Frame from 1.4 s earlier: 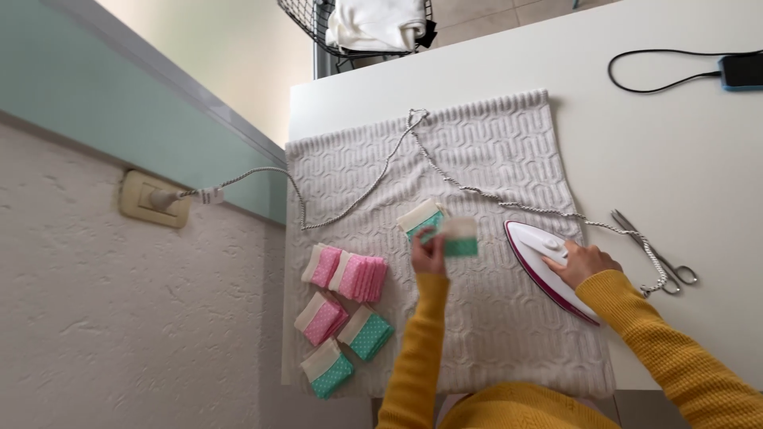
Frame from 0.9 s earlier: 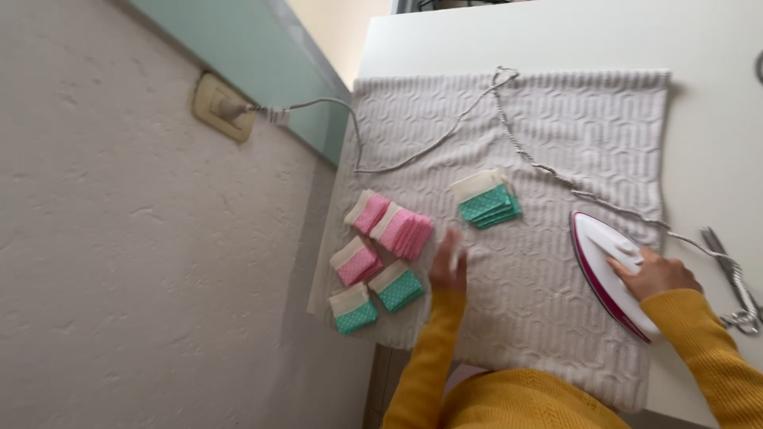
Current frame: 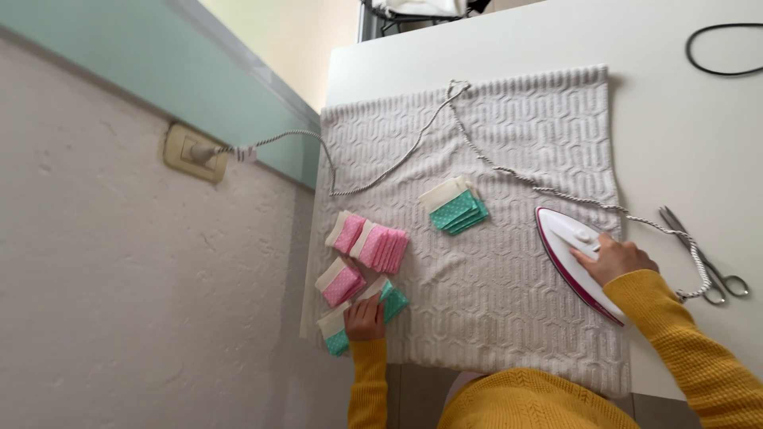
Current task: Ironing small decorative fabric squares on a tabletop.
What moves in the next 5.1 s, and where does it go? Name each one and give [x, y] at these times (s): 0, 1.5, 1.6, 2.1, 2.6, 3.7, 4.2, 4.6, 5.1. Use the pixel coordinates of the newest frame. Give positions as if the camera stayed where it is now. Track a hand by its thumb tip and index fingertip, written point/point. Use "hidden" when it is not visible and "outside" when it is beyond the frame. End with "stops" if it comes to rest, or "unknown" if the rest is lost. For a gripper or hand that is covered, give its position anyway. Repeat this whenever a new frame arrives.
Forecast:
white and magenta iron: [579, 260] [524, 280] [518, 270] [524, 283] [516, 276] [538, 278] [511, 265] [526, 265] [566, 258]
teal and cream fabric square: [384, 299] [473, 264] [473, 264] [473, 264] [473, 264] [473, 264] [473, 264] [473, 264] [513, 267]
left hand: [383, 303]/[381, 294] [467, 298]/[475, 286] [468, 299]/[475, 286] [467, 298]/[474, 288] [468, 299]/[476, 292] [471, 299]/[476, 291] [465, 302]/[471, 288] [488, 268]/[479, 258] [499, 263]/[489, 260]
right hand: [574, 251]/[598, 246] [519, 284]/[542, 271] [513, 273]/[536, 263] [521, 285]/[539, 273] [515, 281]/[539, 269] [536, 274]/[556, 262] [507, 269]/[532, 262] [528, 265]/[550, 257] [563, 251]/[592, 249]

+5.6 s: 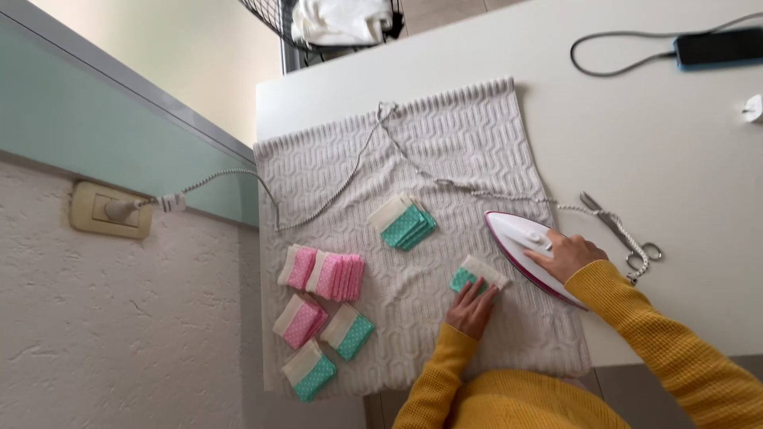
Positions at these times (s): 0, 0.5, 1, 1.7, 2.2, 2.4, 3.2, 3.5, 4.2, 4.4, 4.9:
white and magenta iron: [531, 253] [484, 269] [474, 283] [479, 282] [489, 276] [490, 287] [529, 252] [531, 256] [543, 252] stops
teal and cream fabric square: [479, 278] [462, 290] [462, 290] [462, 290] [462, 290] [462, 290] [486, 281] [452, 247] [398, 218] stops
left hand: [490, 302]/[492, 287] [451, 318]/[450, 310] [438, 313]/[439, 307] [436, 310]/[439, 305] [419, 289]/[420, 281] [415, 280]/[417, 275] [473, 260]/[464, 259] [435, 243]/[429, 242] [377, 330]/[371, 324] [368, 336]/[360, 328] [371, 326]/[369, 315]
right hand: [526, 252]/[546, 237] [482, 272]/[495, 258] [472, 289]/[487, 277] [477, 292]/[496, 278] [487, 279]/[502, 264] [488, 292]/[503, 275] [526, 247]/[549, 239] [529, 251]/[548, 238] [540, 248]/[560, 232] [539, 247]/[559, 231] [537, 250]/[559, 239]

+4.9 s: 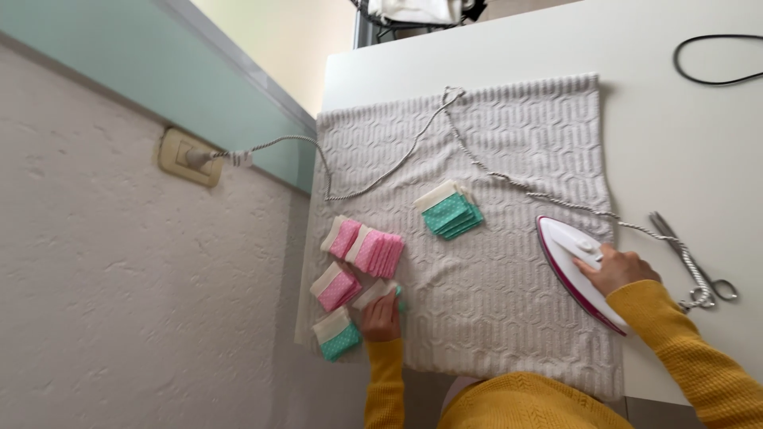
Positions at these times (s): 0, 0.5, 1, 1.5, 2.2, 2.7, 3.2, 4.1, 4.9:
white and magenta iron: [578, 267] [588, 259] [523, 269] [523, 278] [522, 275] [525, 274] [525, 273] [520, 279] [516, 281]
teal and cream fabric square: [380, 297] [518, 273] [503, 284] stops
left hand: [394, 300]/[394, 288] [506, 307]/[520, 294] [468, 279]/[470, 273] [451, 233]/[440, 235] [450, 244]/[449, 257] [442, 208]/[437, 207] [433, 222]/[432, 230] [473, 292]/[453, 264] [473, 289]/[456, 263]
right hand: [575, 260]/[602, 255] [583, 260]/[611, 252] [521, 271]/[544, 262] [524, 279]/[545, 274] [523, 279]/[544, 271] [525, 280]/[544, 274] [524, 281]/[545, 272] [519, 284]/[538, 275] [516, 295]/[535, 282]

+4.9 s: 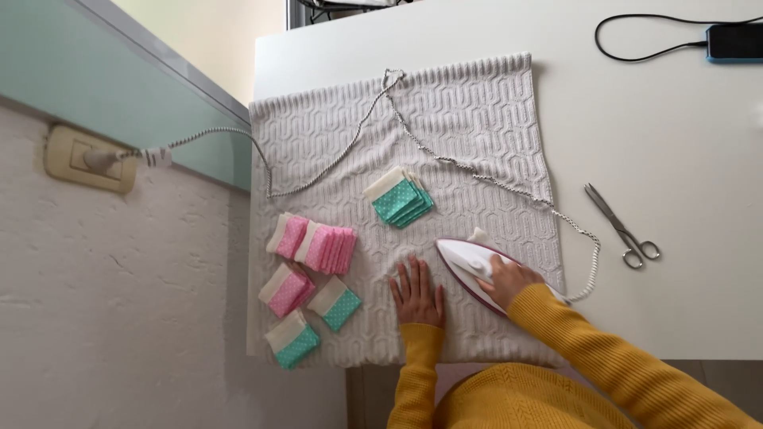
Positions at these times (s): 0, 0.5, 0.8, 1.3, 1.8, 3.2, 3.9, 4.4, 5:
white and magenta iron: [480, 272] [490, 276] [488, 271] [485, 253] [482, 266] [491, 257] [487, 267] [523, 241] [528, 232]
teal and cream fabric square: [478, 236] [478, 236] [478, 236] [478, 236] [478, 236] [478, 236] [478, 236] [479, 259] [456, 231]
left hand: [439, 285]/[420, 260] [434, 287]/[414, 263] [455, 286]/[439, 256] [457, 281]/[438, 250] [445, 279]/[422, 253] [443, 279]/[422, 254] [441, 270]/[435, 253] [468, 254]/[453, 246] [457, 233]/[446, 217]
right hand: [482, 285]/[499, 270] [489, 280]/[508, 269] [488, 271]/[510, 270] [486, 256]/[508, 247] [481, 268]/[500, 257] [488, 254]/[510, 250] [487, 271]/[502, 261] [522, 238]/[546, 231] [525, 231]/[547, 222]

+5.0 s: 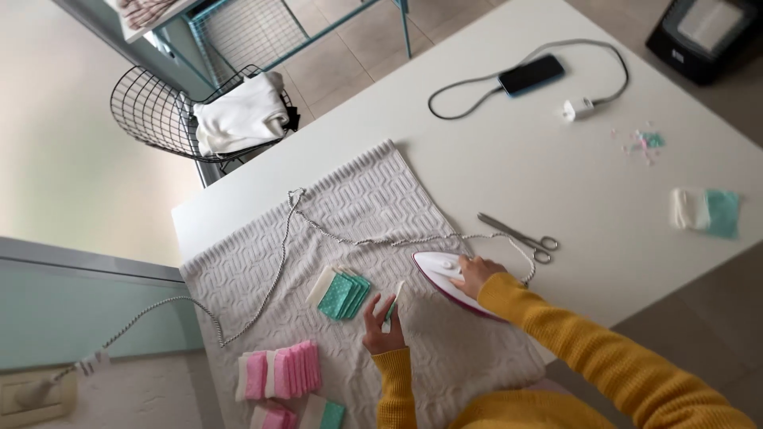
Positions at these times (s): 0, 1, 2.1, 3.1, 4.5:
white and magenta iron: [454, 279] [422, 322] [413, 334] [426, 332] [463, 288]
teal and cream fabric square: [393, 305] [407, 344] hidden hidden [334, 302]
left hand: [395, 307]/[379, 297] [389, 374]/[388, 368] [376, 363]/[378, 356] [375, 363]/[376, 355] [318, 318]/[306, 320]
right hand: [450, 279]/[466, 263] [423, 333]/[437, 314] [412, 338]/[427, 317] [425, 337]/[441, 319] [456, 284]/[473, 267]

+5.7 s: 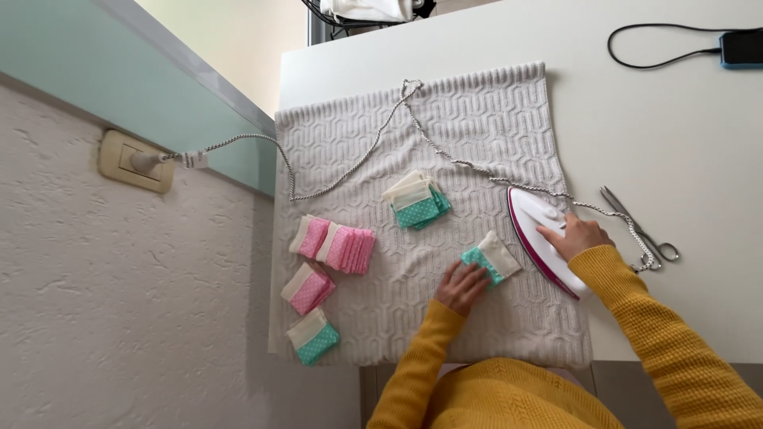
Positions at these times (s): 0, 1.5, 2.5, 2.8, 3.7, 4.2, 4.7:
white and magenta iron: [545, 236] [475, 261] [482, 255] [477, 256] [520, 257] [533, 230] [537, 234]
teal and cream fabric square: [491, 259] hidden [476, 270] [476, 270] [476, 270] [489, 257] [483, 254]
left hand: [476, 284]/[488, 276] [439, 291]/[447, 285] [439, 289]/[445, 286] [438, 287]/[445, 285] [469, 255]/[463, 244] [475, 253]/[465, 247] [483, 273]/[492, 260]
right hand: [538, 231]/[565, 229] [476, 263]/[499, 256] [478, 256]/[499, 247] [476, 258]/[498, 248] [519, 253]/[543, 249] [532, 227]/[558, 225] [534, 229]/[559, 225]

